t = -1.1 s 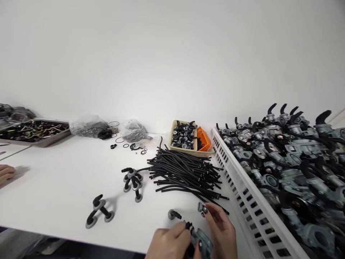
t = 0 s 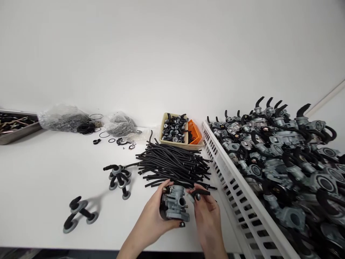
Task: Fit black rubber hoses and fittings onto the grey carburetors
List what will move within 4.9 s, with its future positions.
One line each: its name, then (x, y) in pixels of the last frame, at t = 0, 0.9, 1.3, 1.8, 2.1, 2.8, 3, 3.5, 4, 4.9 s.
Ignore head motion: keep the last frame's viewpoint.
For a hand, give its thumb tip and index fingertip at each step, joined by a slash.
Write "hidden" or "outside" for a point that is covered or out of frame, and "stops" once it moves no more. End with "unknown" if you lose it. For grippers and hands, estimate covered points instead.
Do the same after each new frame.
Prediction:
grey carburetor: (175, 204) (184, 201) stops
left hand: (175, 222)/(170, 180) (186, 212)/(179, 178) (186, 212)/(180, 178) (187, 215)/(180, 179) stops

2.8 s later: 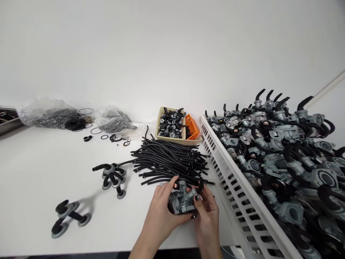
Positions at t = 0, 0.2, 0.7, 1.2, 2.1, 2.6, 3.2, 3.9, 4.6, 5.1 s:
grey cap fitting with black rubber elbow: (199, 188) (199, 188) (201, 189) (201, 188) (202, 191) (204, 194) (202, 192) stops
right hand: (196, 194)/(199, 183) (195, 192)/(197, 181) (197, 195)/(195, 187) (198, 195)/(195, 188) (195, 191)/(197, 187) (197, 192)/(194, 191) (199, 196)/(199, 193) (195, 193)/(194, 188) (198, 195)/(194, 190) (200, 197)/(196, 190)

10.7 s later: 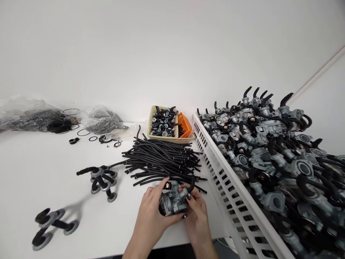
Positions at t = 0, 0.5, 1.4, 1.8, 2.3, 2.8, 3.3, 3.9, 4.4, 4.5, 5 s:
grey carburetor: (172, 200) (173, 201) (174, 200) (173, 199) (172, 200) (164, 197) (154, 196) (134, 190) (134, 194) (134, 196) (143, 197)
grey cap fitting with black rubber elbow: (190, 187) (192, 190) (194, 191) (193, 190) (192, 191) (179, 182) (161, 175) (140, 174) (141, 176) (141, 179) (138, 176)
black rubber hose: hidden hidden hidden hidden hidden hidden hidden hidden (174, 161) (180, 159) (202, 159)
left hand: (175, 210)/(167, 178) (175, 211)/(168, 179) (176, 211)/(169, 179) (175, 210)/(168, 178) (174, 211)/(168, 180) (166, 201)/(158, 180) (154, 194)/(146, 177) (131, 192)/(126, 184) (118, 193)/(132, 183) (114, 191)/(133, 182) (131, 191)/(141, 183)
right hand: (188, 195)/(188, 192) (186, 195)/(184, 186) (188, 194)/(185, 189) (189, 196)/(188, 190) (188, 195)/(186, 188) (191, 193)/(188, 183) (190, 193)/(187, 186) (180, 173)/(177, 168) (190, 159)/(187, 163) (200, 156)/(196, 160) (196, 188)/(194, 174)

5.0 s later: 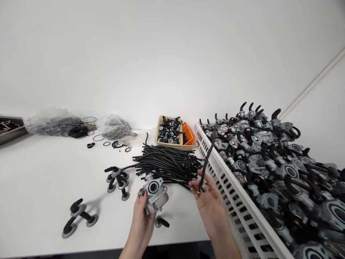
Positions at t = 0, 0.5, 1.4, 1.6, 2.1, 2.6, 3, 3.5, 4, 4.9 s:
black rubber hose: (206, 161) (214, 198) (219, 221) (219, 221) (219, 220) (222, 243) (199, 237) (195, 237) (195, 235) (201, 234)
left hand: (146, 188)/(152, 183) (159, 194)/(145, 178) (160, 194)/(147, 181) (160, 193)/(142, 179) (161, 195)/(150, 180) (162, 195)/(148, 181) (161, 195)/(147, 180) (160, 192)/(146, 181) stops
right hand: (202, 185)/(200, 174) (179, 204)/(180, 206) (178, 211)/(176, 213) (177, 212)/(176, 214) (178, 209)/(177, 213) (176, 212)/(176, 215) (174, 213)/(176, 218) (171, 212)/(173, 218) (170, 209)/(173, 215) (169, 205)/(172, 210)

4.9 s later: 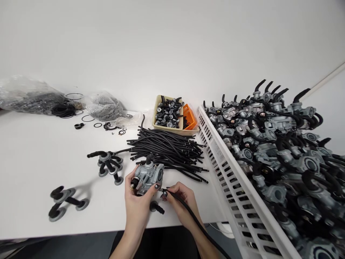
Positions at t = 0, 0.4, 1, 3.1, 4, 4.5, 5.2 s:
grey carburetor: (148, 178) (149, 179) (149, 178) (166, 194) (183, 212) (186, 212) (166, 175)
grey cap fitting with black rubber elbow: (149, 160) (149, 160) (149, 159) (168, 169) (202, 185) (204, 185) (170, 152)
black rubber hose: (197, 222) (200, 221) (199, 220) (179, 183) (166, 193) (174, 205) (177, 192)
left hand: (156, 179)/(139, 167) (156, 180)/(139, 168) (155, 179)/(140, 167) (160, 198)/(158, 172) (180, 203)/(185, 184) (171, 200)/(184, 178) (165, 182)/(156, 152)
right hand: (164, 193)/(168, 197) (164, 192)/(167, 196) (162, 195)/(166, 199) (179, 204)/(179, 171) (192, 251)/(178, 188) (192, 218)/(185, 187) (224, 194)/(218, 198)

